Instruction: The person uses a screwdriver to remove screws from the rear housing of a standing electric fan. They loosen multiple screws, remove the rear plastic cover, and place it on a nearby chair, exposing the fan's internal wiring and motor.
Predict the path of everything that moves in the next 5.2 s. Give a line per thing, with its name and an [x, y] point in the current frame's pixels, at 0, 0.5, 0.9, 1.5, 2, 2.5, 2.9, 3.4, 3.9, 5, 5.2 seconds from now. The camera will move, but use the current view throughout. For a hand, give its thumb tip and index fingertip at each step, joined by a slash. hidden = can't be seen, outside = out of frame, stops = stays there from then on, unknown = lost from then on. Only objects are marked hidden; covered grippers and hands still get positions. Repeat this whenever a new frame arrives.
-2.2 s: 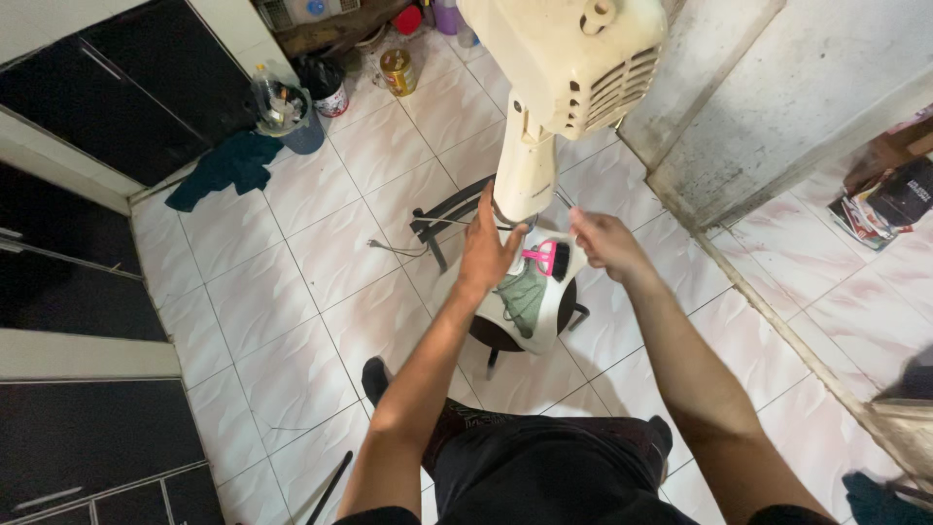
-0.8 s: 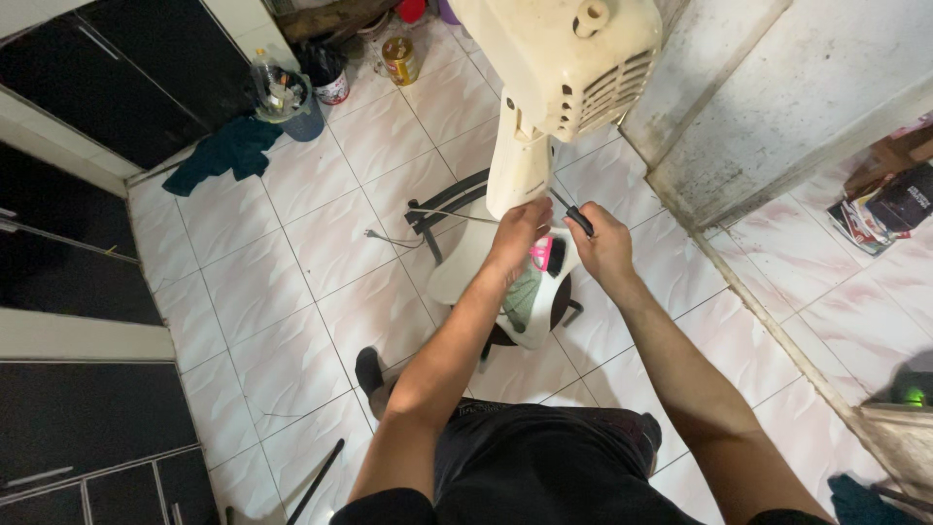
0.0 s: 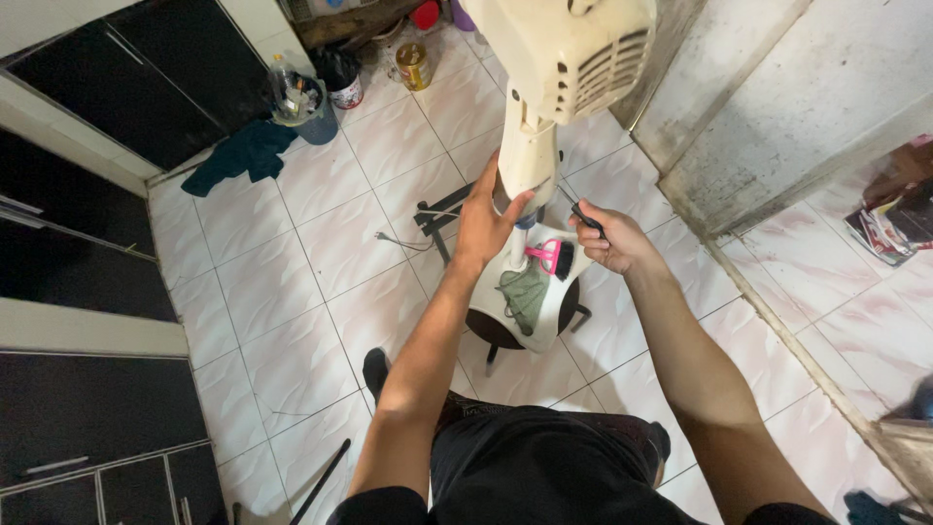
cream standing fan: [561, 61] [558, 66] [562, 67] [551, 68] [556, 67] [553, 64] [558, 64] [558, 67] [555, 66] [549, 82] [547, 83]
left hand: [531, 191]/[494, 146] [532, 195]/[499, 150] [535, 195]/[501, 150] [529, 194]/[500, 150] [530, 196]/[498, 151] [528, 195]/[497, 151] [528, 198]/[497, 151] [529, 197]/[501, 151] [529, 196]/[498, 150] [549, 206]/[487, 158] [544, 202]/[500, 156]
right hand: [583, 200]/[575, 223] [576, 199]/[567, 229] [572, 211]/[590, 217] [575, 216]/[585, 211] [578, 208]/[578, 214] [580, 200]/[573, 221] [580, 212]/[596, 174] [575, 215]/[585, 213] [577, 217]/[589, 214] [579, 217]/[581, 217] [577, 219]/[583, 222]

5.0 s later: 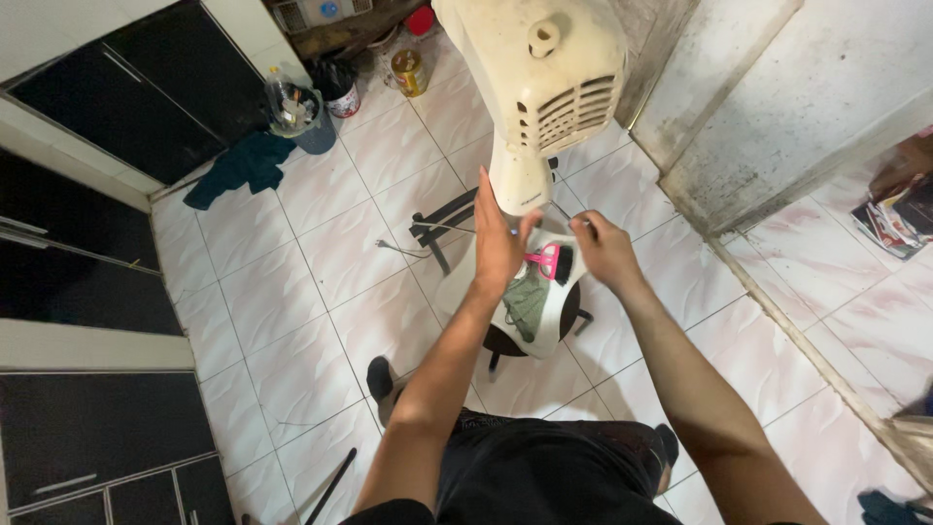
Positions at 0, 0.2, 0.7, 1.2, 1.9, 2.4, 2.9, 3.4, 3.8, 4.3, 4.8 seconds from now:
right hand: [574, 223]/[577, 223] [572, 226]/[579, 228] [579, 214]/[566, 239] [565, 228]/[574, 228] [570, 231]/[568, 232] [570, 231]/[578, 224] [568, 234]/[574, 228] [577, 240]/[570, 210] [575, 245]/[572, 225] [576, 233]/[575, 230] [571, 233]/[580, 225]

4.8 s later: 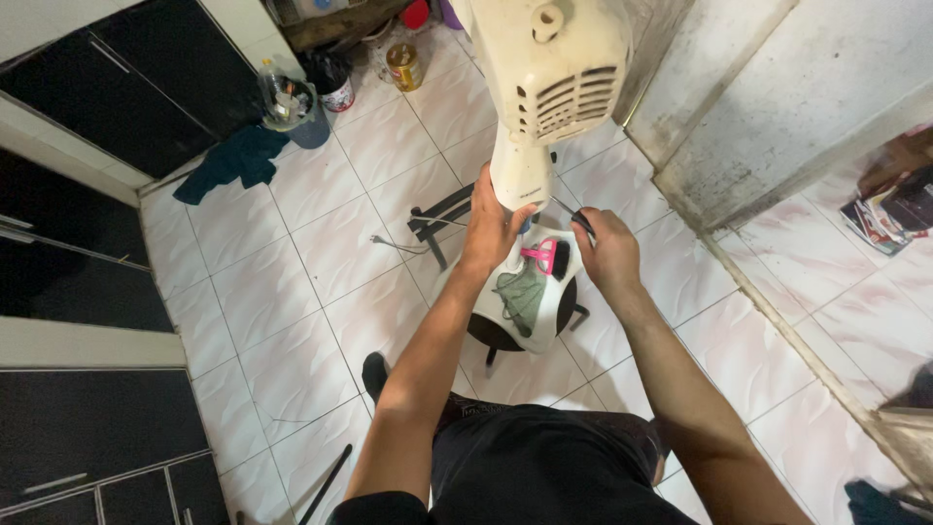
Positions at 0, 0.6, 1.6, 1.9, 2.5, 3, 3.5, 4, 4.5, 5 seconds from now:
cream plastic fan cover: [522, 174] [522, 171] [524, 169] [525, 169] [526, 169] [524, 178] [529, 182] [523, 180] [523, 185] [546, 235]
left hand: [535, 209]/[494, 158] [534, 207]/[491, 156] [536, 205]/[491, 155] [537, 207]/[494, 154] [537, 204]/[488, 155] [517, 212]/[487, 179] [538, 232]/[497, 191] [511, 206]/[486, 185] [491, 192]/[489, 181] [507, 231]/[498, 215]
right hand: [572, 225]/[580, 218] [573, 220]/[580, 227] [577, 213]/[573, 222] [569, 218]/[579, 226] [574, 214]/[570, 225] [585, 233]/[578, 208] [570, 235]/[561, 246] [587, 204]/[571, 208] [579, 202]/[564, 206] [587, 222]/[557, 212]

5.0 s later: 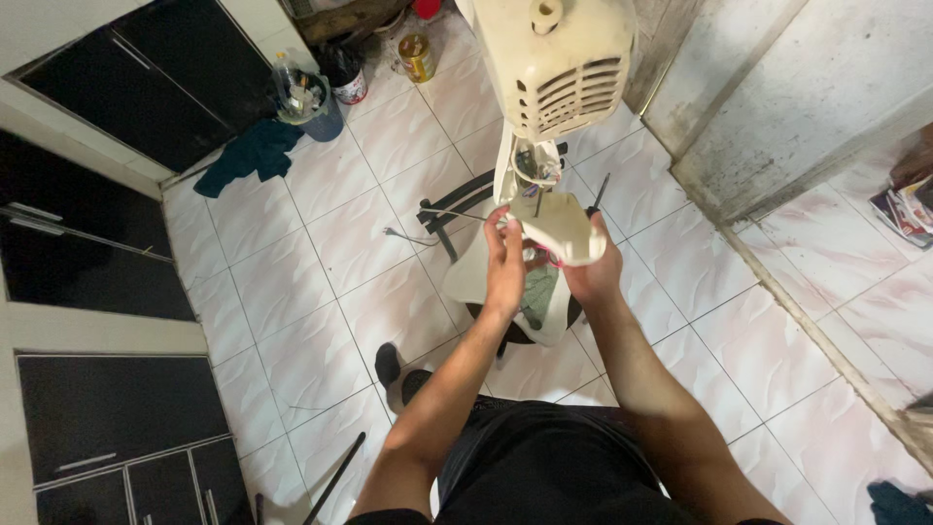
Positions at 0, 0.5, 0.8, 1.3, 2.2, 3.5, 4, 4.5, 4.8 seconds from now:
black-handled screwdriver: [596, 203] [594, 226] [592, 231] [584, 234] [584, 236] [568, 237] [578, 240] stops
cream plastic fan cover: [555, 229] [549, 261] [545, 260] [526, 247] [527, 265] [506, 245] [513, 256] stops
left hand: [516, 224]/[508, 208] [530, 263]/[509, 229] [525, 258]/[511, 225] [570, 263]/[558, 220] [530, 253]/[565, 221] [512, 263]/[497, 250] [487, 247]/[511, 223] [545, 260]/[537, 208] [532, 255]/[531, 206]
right hand: [598, 216]/[568, 206] [603, 224]/[584, 231] [602, 230]/[582, 234] [593, 238]/[569, 236] [592, 232]/[567, 229] [573, 250]/[562, 257] [571, 245]/[572, 230] [588, 238]/[569, 254] [577, 246]/[584, 229]

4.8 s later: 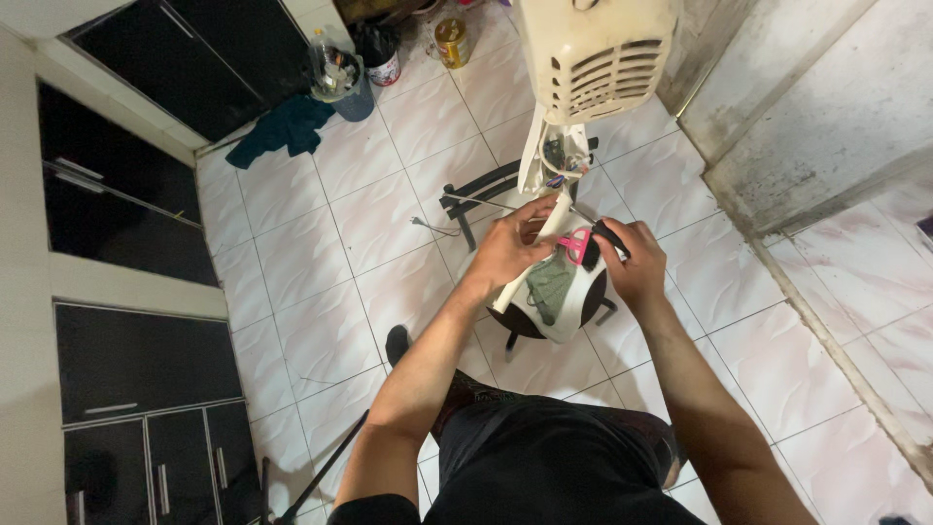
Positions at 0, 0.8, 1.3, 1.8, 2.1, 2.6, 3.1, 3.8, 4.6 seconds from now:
right hand: [600, 240]/[608, 223] [605, 241]/[611, 232] [604, 241]/[611, 231] [593, 241]/[595, 235] [599, 242]/[608, 230] [601, 239]/[606, 222] [599, 238]/[601, 227] [590, 233]/[594, 202] [597, 231]/[596, 216]

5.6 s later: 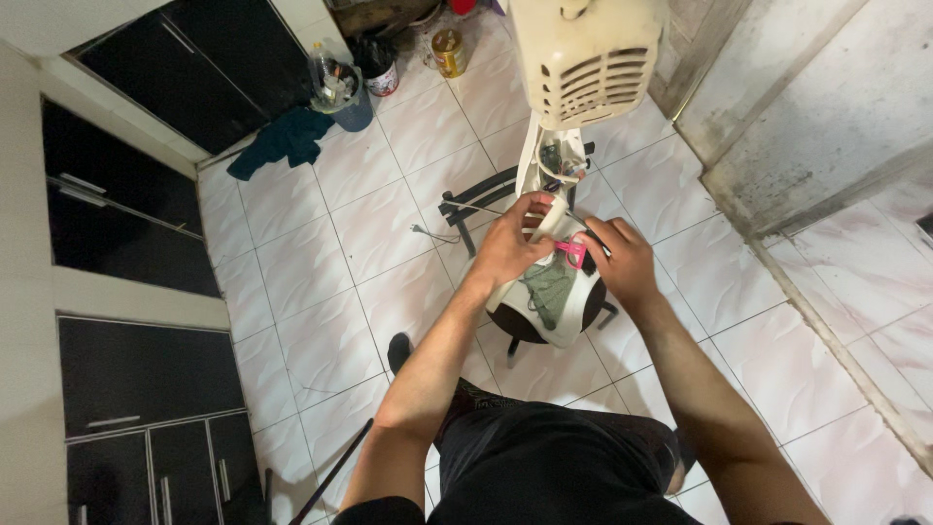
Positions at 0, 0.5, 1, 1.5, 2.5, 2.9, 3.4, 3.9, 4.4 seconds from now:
black-handled screwdriver: [589, 232] [582, 222] [589, 230] [581, 223] [583, 224] [583, 226] [573, 211] [658, 250] [795, 330]
cream plastic fan cover: [531, 252] [530, 253] [527, 251] [528, 251] [529, 248] [529, 249] [528, 248] [564, 252] [584, 237]
left hand: [550, 243]/[550, 200] [549, 243]/[552, 203] [545, 241]/[548, 201] [546, 241]/[550, 200] [547, 239]/[549, 200] [546, 239]/[551, 200] [543, 236]/[544, 199] [599, 233]/[609, 215] [747, 263]/[813, 273]
right hand: [582, 239]/[589, 223] [591, 239]/[587, 221] [595, 225]/[587, 214] [585, 234]/[579, 212] [584, 231]/[582, 218] [586, 234]/[582, 227] [579, 201]/[570, 207] [682, 229]/[659, 234] [826, 309]/[794, 318]

